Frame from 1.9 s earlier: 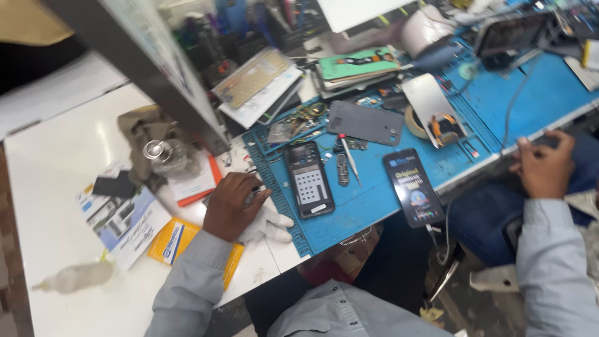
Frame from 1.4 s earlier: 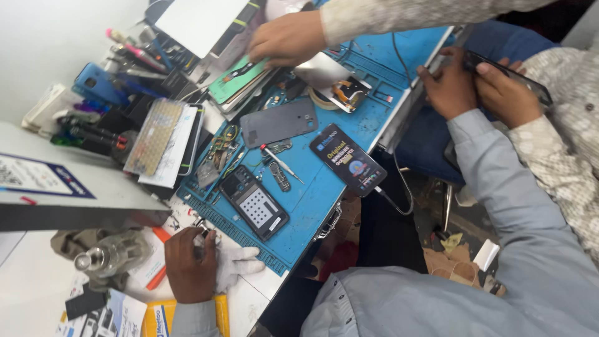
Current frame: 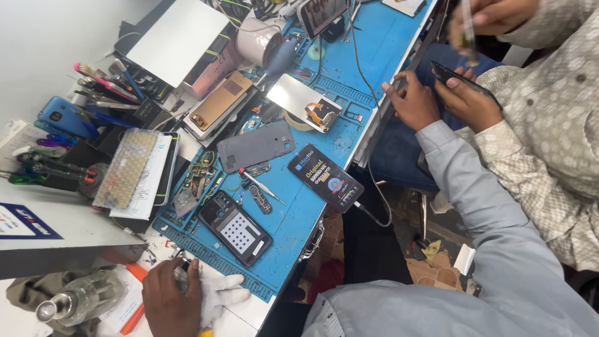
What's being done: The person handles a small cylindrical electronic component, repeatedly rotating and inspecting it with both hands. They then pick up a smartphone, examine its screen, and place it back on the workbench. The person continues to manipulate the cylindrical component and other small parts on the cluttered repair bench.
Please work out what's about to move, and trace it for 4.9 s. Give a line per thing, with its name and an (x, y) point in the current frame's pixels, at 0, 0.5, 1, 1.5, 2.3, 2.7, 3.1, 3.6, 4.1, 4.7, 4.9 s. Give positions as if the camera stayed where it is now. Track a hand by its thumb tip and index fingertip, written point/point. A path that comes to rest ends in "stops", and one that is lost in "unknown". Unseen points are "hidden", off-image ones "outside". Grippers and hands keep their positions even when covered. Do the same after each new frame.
small silver and black cylindrical screw clamp: (182, 271) (181, 271) (180, 264) (181, 263) (182, 264) (182, 264) (183, 265) (194, 264) (191, 264) (193, 273) (191, 280)
left hand: (195, 265)/(178, 261) (195, 264)/(178, 262) (195, 265)/(167, 260) (195, 265)/(168, 260) (196, 265)/(171, 260) (196, 265)/(167, 260) (196, 266)/(178, 261) (184, 269)/(178, 256) (213, 264)/(175, 249) (218, 277)/(174, 251) (214, 280)/(177, 253)
right hand: (383, 86)/(398, 78) (384, 86)/(398, 86) (385, 85)/(403, 78) (384, 87)/(403, 77) (384, 87)/(402, 79) (384, 86)/(402, 78) (384, 88)/(400, 81) (398, 88)/(407, 77) (397, 83)/(404, 73) (393, 89)/(404, 81) (397, 89)/(408, 81)

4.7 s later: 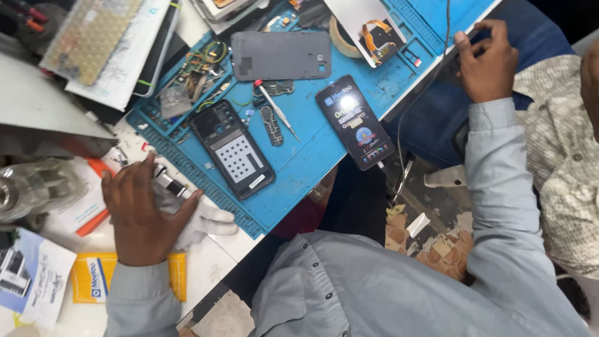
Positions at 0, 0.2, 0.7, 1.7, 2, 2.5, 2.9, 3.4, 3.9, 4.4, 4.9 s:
small silver and black cylindrical screw clamp: (171, 185) (168, 193) (174, 231) (204, 254) (205, 258) (181, 234) (142, 192) (115, 200) (114, 203) (114, 207) (115, 197)
left hand: (198, 196)/(151, 156) (193, 198)/(155, 160) (201, 268)/(209, 238) (235, 310)/(235, 265) (240, 311)/(235, 265) (212, 262)/(206, 232) (165, 203)/(148, 185) (153, 181)/(137, 174) (144, 180)/(128, 174) (142, 177)/(125, 174) (140, 179)/(122, 178)
right hand: (459, 37)/(475, 32) (462, 39)/(479, 33) (501, 32)/(505, 25) (515, 22)/(521, 23) (514, 23)/(520, 24) (482, 33)/(489, 31) (457, 33)/(468, 31) (449, 30)/(464, 29) stops

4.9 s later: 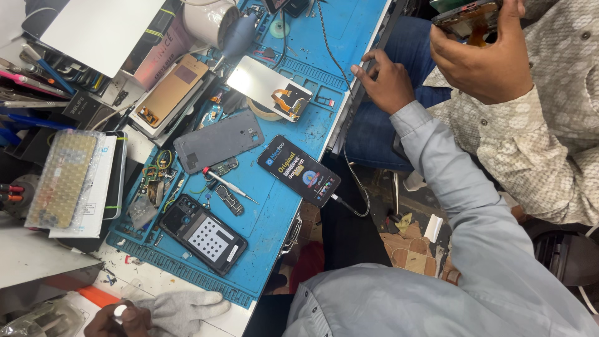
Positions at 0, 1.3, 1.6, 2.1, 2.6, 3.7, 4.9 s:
small silver and black cylindrical screw clamp: (122, 315) (129, 315) (127, 316) (152, 312) (250, 283) (224, 286) (221, 288)
left hand: (141, 288)/(125, 293) (140, 302)/(123, 313) (138, 303)/(122, 312) (143, 325)/(148, 301) (237, 296)/(231, 285) (201, 297)/(207, 296) (201, 294)/(203, 296)
right hand: (354, 68)/(366, 61) (355, 69)/(367, 61) (358, 71)/(370, 63) (390, 78)/(384, 67) (281, 274)/(266, 262) (247, 285)/(227, 271) (246, 275)/(238, 268)

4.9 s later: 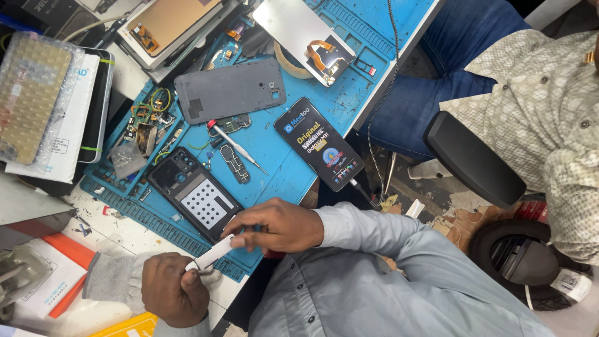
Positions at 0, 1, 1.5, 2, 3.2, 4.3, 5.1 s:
small silver and black cylindrical screw clamp: (212, 255) (220, 252) (211, 256) (211, 257) (213, 258) (221, 222) (227, 220)
left hand: (190, 260)/(190, 260) (198, 256)/(198, 264) (177, 263)/(187, 269) (183, 262)/(190, 269) (181, 263)/(190, 266) (201, 240)/(192, 224) (209, 239)/(200, 225)
right hand: (241, 246)/(230, 235) (243, 253)/(231, 233) (237, 253)/(228, 236) (242, 259)/(222, 233) (239, 255)/(223, 237) (250, 232)/(234, 199) (252, 229)/(240, 200)

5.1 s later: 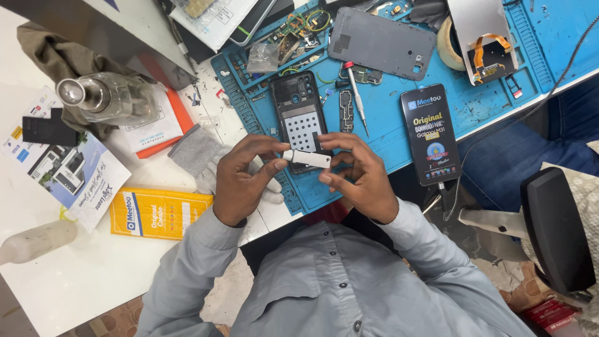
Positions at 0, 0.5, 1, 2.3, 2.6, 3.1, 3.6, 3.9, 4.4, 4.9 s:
right hand: (323, 178)/(325, 147) (325, 177)/(326, 148) (327, 173)/(319, 148) (323, 184)/(328, 146) (324, 183)/(328, 144) (320, 187)/(332, 151) (320, 183)/(336, 150) (320, 188)/(332, 150) (329, 169)/(318, 155) (332, 181)/(323, 160)

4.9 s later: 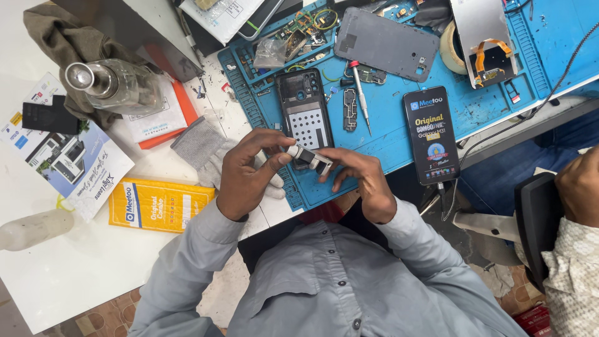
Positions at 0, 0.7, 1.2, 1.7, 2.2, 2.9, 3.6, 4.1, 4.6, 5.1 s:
left hand: (290, 160)/(291, 143) (290, 160)/(291, 143) (291, 160)/(291, 143) (290, 160)/(290, 143) (292, 159)/(290, 143) (287, 151)/(280, 168) stops
right hand: (333, 178)/(325, 158) (329, 168)/(318, 152) (327, 179)/(335, 152) (325, 175)/(325, 146) (328, 170)/(325, 148) (329, 175)/(333, 157) (336, 167)/(324, 172) (332, 181)/(339, 155) (330, 171)/(323, 165) (328, 180)/(325, 160)

